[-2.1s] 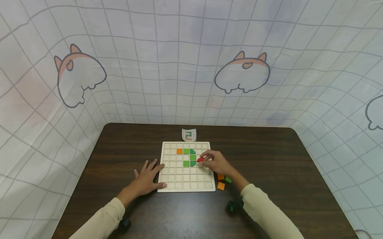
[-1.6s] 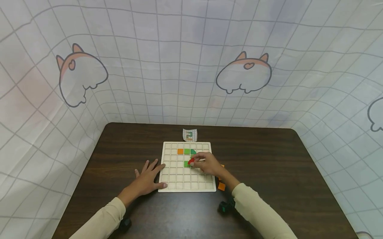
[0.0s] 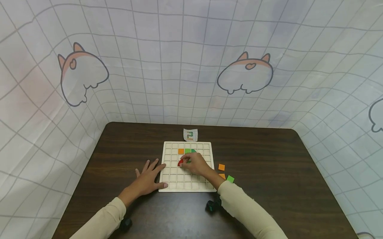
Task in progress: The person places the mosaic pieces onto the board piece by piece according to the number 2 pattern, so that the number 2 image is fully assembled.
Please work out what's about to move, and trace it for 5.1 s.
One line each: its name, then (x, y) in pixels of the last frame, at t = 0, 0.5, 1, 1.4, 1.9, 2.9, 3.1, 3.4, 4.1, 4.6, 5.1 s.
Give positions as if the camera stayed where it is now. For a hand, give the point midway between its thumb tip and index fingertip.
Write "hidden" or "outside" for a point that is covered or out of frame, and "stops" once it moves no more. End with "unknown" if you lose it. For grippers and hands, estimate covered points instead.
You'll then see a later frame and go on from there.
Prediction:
right hand: (180, 161) (180, 162) (181, 162) (180, 162) (182, 162) (220, 167) (224, 171) (227, 177) (227, 177) (226, 174) (226, 172)

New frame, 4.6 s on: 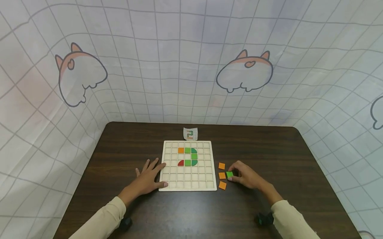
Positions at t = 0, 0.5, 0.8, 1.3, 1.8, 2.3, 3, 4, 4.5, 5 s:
light green square tile: (230, 175) (231, 173) (229, 171) (217, 168) (202, 170) (193, 169) (183, 168) (181, 169) stops
right hand: (227, 173) (226, 171) (224, 170) (214, 167) (200, 169) (191, 168) (182, 167) stops

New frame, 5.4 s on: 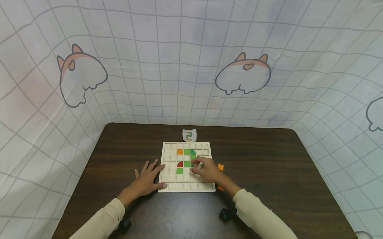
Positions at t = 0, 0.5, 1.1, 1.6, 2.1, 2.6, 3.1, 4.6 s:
orange square tile: (221, 167) (221, 167) (220, 167) (221, 166) (221, 166) (221, 167) (217, 167) (190, 176)
right hand: (190, 165) (210, 164) (218, 165) (219, 165) (218, 165) (218, 165) (214, 165) (190, 175)

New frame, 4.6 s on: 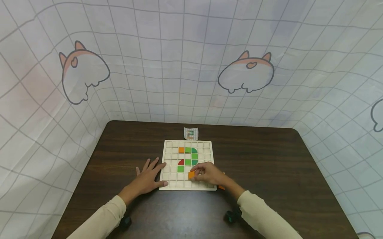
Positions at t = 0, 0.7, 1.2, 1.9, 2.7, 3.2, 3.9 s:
orange square tile: (191, 175) (183, 174) stops
right hand: (191, 174) (183, 173) (181, 175) (181, 175) (190, 172) (209, 170) (219, 173)

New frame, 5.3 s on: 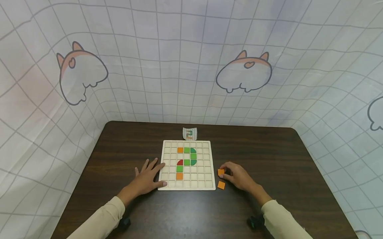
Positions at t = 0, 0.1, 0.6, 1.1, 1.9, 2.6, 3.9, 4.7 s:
orange square tile: (221, 172) (220, 172) (217, 171) (207, 172) (196, 175) (188, 175) stops
right hand: (218, 171) (218, 170) (214, 170) (206, 171) (194, 173) (187, 174) (186, 175) (209, 170)

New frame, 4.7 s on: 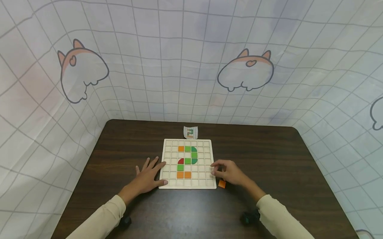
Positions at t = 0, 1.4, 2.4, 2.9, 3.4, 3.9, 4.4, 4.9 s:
orange square tile: (222, 184) (220, 182) (220, 174) (211, 173) (202, 173) (197, 174) stops
right hand: (210, 169) (217, 181) (217, 174) (210, 171) (201, 173) (195, 173) stops

